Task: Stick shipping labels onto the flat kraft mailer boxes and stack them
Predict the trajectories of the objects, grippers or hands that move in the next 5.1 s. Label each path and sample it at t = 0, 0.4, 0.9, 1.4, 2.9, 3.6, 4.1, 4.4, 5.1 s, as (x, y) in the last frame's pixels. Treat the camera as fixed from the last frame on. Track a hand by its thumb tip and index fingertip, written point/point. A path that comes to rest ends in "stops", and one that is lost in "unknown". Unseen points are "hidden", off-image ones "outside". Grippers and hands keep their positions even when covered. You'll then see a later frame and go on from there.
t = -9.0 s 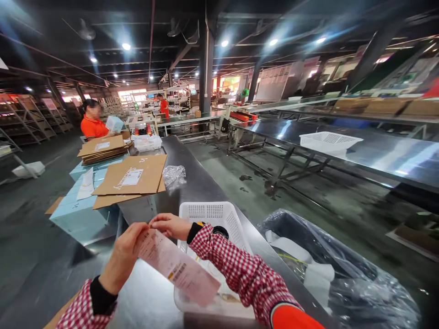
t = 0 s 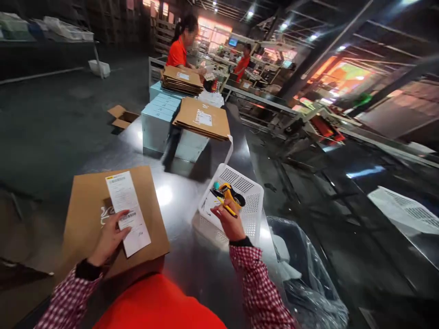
yellow pen: (227, 207) (157, 224) (146, 202) (136, 181) (150, 193) (148, 238) (149, 240) (149, 241) (152, 242)
left hand: (130, 224)/(128, 213) (127, 218)/(129, 206) (129, 224)/(127, 204) (128, 207)/(125, 200) (128, 205)/(125, 189) (130, 223)/(134, 208) stops
right hand: (220, 208)/(225, 206) (156, 221)/(155, 224) (133, 197)/(134, 198) (128, 182)/(129, 184) (134, 191)/(136, 194) (131, 230)/(130, 234) stops

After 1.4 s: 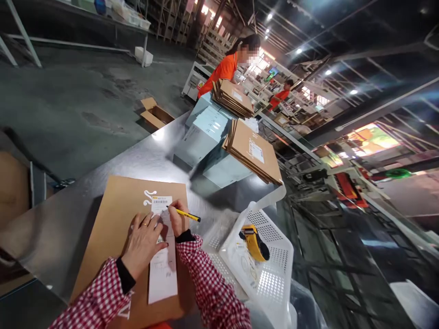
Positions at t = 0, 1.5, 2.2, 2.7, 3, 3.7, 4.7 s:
yellow pen: (185, 214) (200, 239) (183, 299) (183, 302) stops
left hand: (164, 240)/(161, 228) (161, 235)/(162, 213) (159, 260)/(167, 240) stops
right hand: (171, 207)/(170, 210) (178, 223)/(179, 228) (165, 278)/(163, 282) (165, 280)/(163, 285) (167, 278)/(165, 283) stops

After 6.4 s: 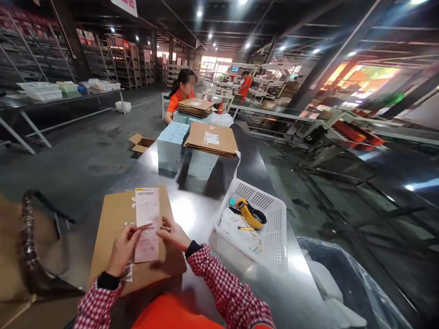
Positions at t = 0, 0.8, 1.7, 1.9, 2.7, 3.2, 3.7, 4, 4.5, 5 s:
strip of white shipping labels: (147, 239) (142, 288) (138, 287) (140, 303) outside outside outside outside outside (115, 314)
white packing slip: (147, 215) (186, 197) (199, 258) (197, 241) stops
white shipping label: hidden hidden hidden hidden hidden hidden hidden outside outside (110, 256)
left hand: (141, 230)/(138, 233) (140, 273)/(130, 287) (131, 256)/(131, 263) (136, 265)/(134, 274) outside outside outside/(79, 315) (103, 322)/(109, 297) (107, 311)/(115, 296) (126, 283)/(128, 289)
right hand: (158, 232)/(158, 219) (182, 225)/(179, 220) (200, 247)/(202, 244) (176, 259)/(173, 245) (91, 297)/(97, 288) outside (121, 264)/(120, 264) outside/(78, 328) (98, 266)/(100, 270) (135, 247)/(137, 236)

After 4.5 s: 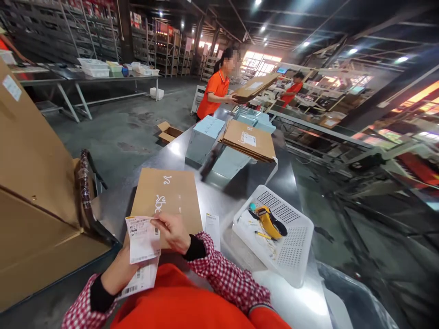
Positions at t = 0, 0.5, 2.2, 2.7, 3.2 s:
strip of white shipping labels: (141, 274) (151, 258) hidden hidden (155, 193)
flat kraft mailer box: (167, 206) (167, 206) (202, 119) (208, 119) (211, 117)
white shipping label: (143, 239) (163, 213) (202, 117) (207, 118) (209, 116)
left hand: (150, 253)/(153, 246) (162, 239)/(161, 245) unknown
right hand: (154, 216)/(152, 220) (167, 216)/(169, 208) (214, 131)/(214, 134) (219, 132)/(218, 133) (159, 204)/(152, 188)

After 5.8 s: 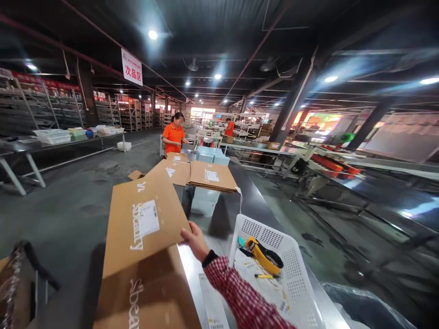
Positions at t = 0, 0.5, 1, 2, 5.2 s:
strip of white shipping labels: hidden hidden (100, 318) outside hidden
flat kraft mailer box: (144, 219) (170, 169) (167, 174) stops
flat kraft mailer box: (144, 294) (144, 294) (144, 294) (144, 294) (154, 176)
white shipping label: (148, 218) (169, 169) (166, 176) (166, 176) hidden
white shipping label: hidden hidden hidden outside (156, 176)
right hand: (182, 226)/(183, 220) (182, 173)/(180, 174) (138, 301)/(114, 283) outside (178, 193)/(180, 189)

